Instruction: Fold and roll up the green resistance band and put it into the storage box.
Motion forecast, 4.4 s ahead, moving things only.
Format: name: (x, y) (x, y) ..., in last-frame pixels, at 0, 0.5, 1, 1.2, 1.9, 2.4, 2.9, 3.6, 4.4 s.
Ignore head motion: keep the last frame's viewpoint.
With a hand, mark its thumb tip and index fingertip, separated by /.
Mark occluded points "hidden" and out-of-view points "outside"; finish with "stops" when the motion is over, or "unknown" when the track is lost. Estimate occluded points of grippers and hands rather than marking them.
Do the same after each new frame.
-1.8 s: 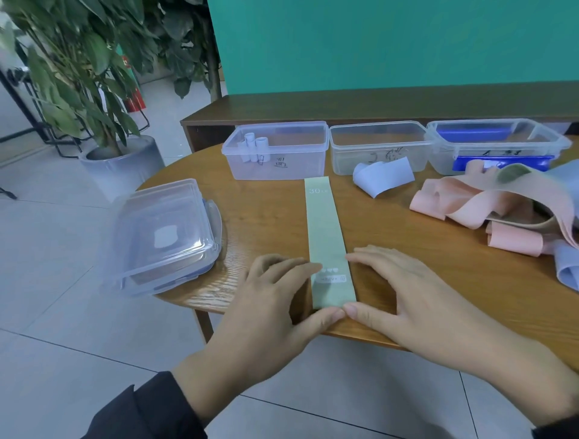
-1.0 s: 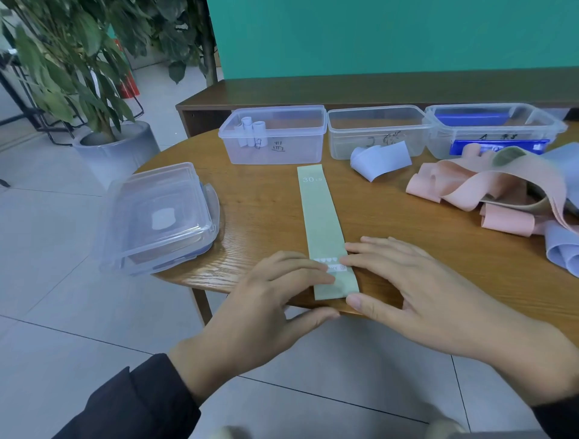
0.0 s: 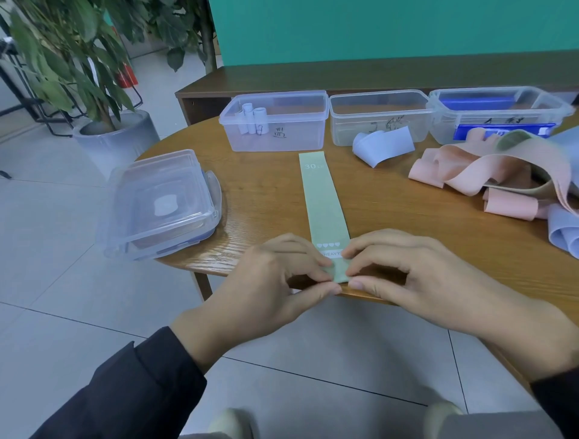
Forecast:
green resistance band: (325, 214) (324, 212) (323, 212) (323, 212) (323, 211) (325, 209) (324, 205) (322, 198) (321, 189)
left hand: (335, 286)/(327, 281) (336, 272)/(329, 273) (334, 261)/(323, 273) (331, 261)/(315, 260) (331, 276)/(331, 264) (327, 258)/(322, 263) (324, 256)/(329, 246) (323, 250)/(318, 227) (320, 237)/(319, 213)
right hand: (353, 281)/(349, 277) (350, 271)/(353, 280) (346, 268)/(359, 273) (344, 266)/(360, 264) (348, 278)/(341, 270) (343, 261)/(348, 265) (343, 245)/(352, 246) (347, 258)/(335, 238) (349, 244)/(326, 212)

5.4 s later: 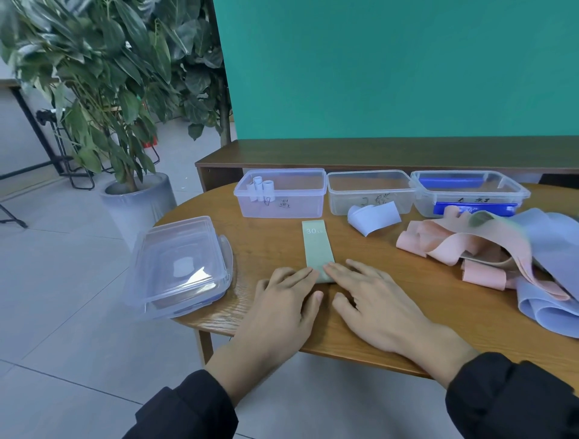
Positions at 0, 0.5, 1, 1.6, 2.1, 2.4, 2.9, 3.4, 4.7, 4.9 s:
green resistance band: (318, 252) (318, 248) (319, 243) (320, 240) (319, 237) (320, 234) (321, 227) (322, 225) (316, 216) (318, 217)
left hand: (320, 290)/(319, 268) (305, 278)/(310, 255) (303, 265)/(313, 246) (294, 269)/(314, 245) (299, 262)/(316, 246) (302, 255)/(316, 237) (306, 250)/(324, 232) (313, 240)/(319, 217) (305, 222)/(304, 204) (310, 226)/(316, 204)
right hand: (335, 290)/(324, 260) (337, 285)/(325, 254) (334, 278)/(321, 248) (336, 266)/(330, 243) (330, 265)/(329, 235) (328, 266)/(324, 233) (329, 252)/(321, 226) (331, 238)/(324, 213) (331, 221)/(323, 210) (329, 223)/(318, 208)

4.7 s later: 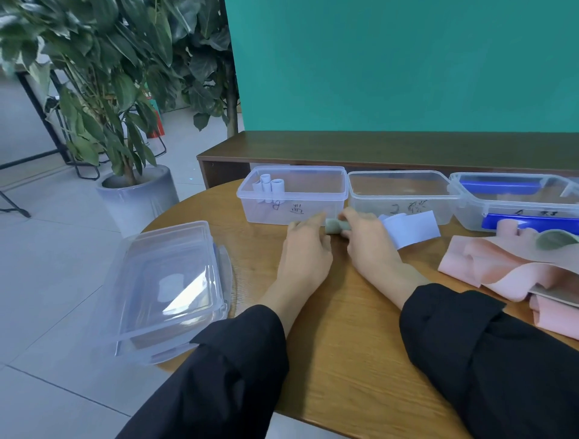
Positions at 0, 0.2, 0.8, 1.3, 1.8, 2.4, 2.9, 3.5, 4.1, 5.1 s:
green resistance band: (336, 226) (339, 228) (389, 239) outside outside (514, 159) (472, 189) (468, 188) stops
blue resistance band: (410, 228) (410, 228) (410, 228) (410, 228) (410, 228) (410, 228) (410, 228) (410, 228) (410, 228) (421, 233)
left hand: (322, 233)/(321, 210) (328, 238)/(336, 212) (372, 247)/(380, 246) (545, 183)/(551, 193) outside (509, 171)/(492, 143) (469, 208)/(490, 184) (470, 207)/(488, 187) (448, 207)/(470, 188) (396, 239)/(389, 218)
right hand: (353, 232)/(343, 218) (351, 234)/(337, 216) (395, 233)/(389, 220) outside outside (510, 156)/(515, 155) (466, 188)/(471, 182) (458, 196)/(471, 182) (485, 186)/(488, 172) (443, 262)/(439, 270)

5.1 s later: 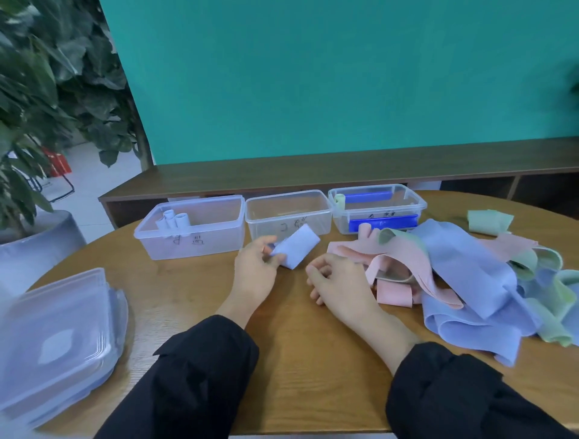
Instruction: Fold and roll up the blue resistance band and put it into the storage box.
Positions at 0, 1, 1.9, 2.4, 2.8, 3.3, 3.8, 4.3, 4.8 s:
blue resistance band: (295, 246) (263, 309) (253, 324) (254, 316) (251, 322) (242, 334) (282, 438) (273, 380) (276, 349)
left hand: (282, 254)/(276, 236) (246, 277)/(242, 249) (241, 303)/(243, 280) (245, 304)/(238, 275) (233, 284)/(236, 259) (225, 237)/(222, 240) (221, 246)/(235, 236) (239, 270)/(244, 269) (249, 262)/(249, 261)
right hand: (312, 267)/(309, 275) (265, 287)/(272, 249) (265, 331)/(266, 287) (258, 317)/(264, 300) (264, 287)/(263, 270) (268, 226)/(269, 230) (264, 208)/(267, 207) (262, 258)/(266, 251) (267, 278)/(269, 280)

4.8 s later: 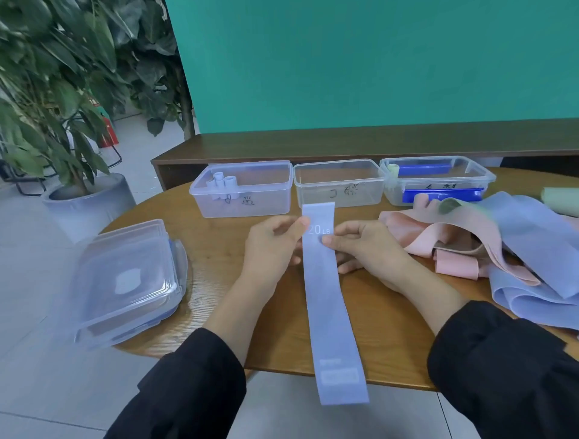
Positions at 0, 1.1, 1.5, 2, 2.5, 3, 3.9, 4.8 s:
blue resistance band: (328, 305) (327, 282) (327, 281) (326, 282) (327, 284) (325, 283) (324, 281) (324, 276)
left hand: (304, 219)/(303, 219) (299, 246)/(289, 224) (320, 276)/(323, 260) (345, 353)/(335, 334) (335, 351)/(327, 345) (329, 334)/(320, 344) (331, 340)/(330, 341) (328, 328)/(331, 325)
right hand: (322, 237)/(322, 240) (315, 229)/(326, 234) (329, 285)/(328, 274) (360, 349)/(363, 342) (355, 354)/(357, 349) (352, 342)/(364, 348) (347, 346)/(346, 341) (342, 323)/(349, 325)

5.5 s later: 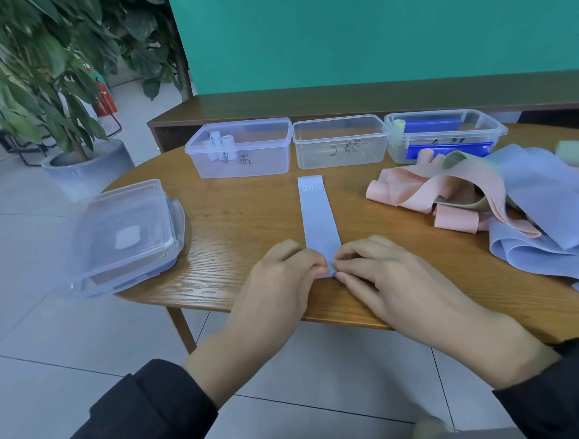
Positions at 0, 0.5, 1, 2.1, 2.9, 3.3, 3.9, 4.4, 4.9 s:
blue resistance band: (318, 225) (318, 222) (318, 217) (314, 211) (315, 202) (314, 196) (314, 193) (314, 189) (313, 186)
left hand: (318, 262)/(321, 268) (319, 262)/(323, 265) (312, 258)/(321, 253) (303, 263)/(317, 240) (318, 245)/(317, 218) (312, 227)/(310, 200) (310, 216)/(314, 197) (315, 213)/(312, 188) (308, 205)/(315, 187)
right hand: (342, 270)/(336, 273) (346, 270)/(338, 257) (340, 277)/(329, 258) (338, 263)/(319, 224) (330, 244)/(319, 219) (327, 228)/(320, 205) (333, 215)/(319, 197) (333, 213)/(320, 191) (331, 204)/(318, 185)

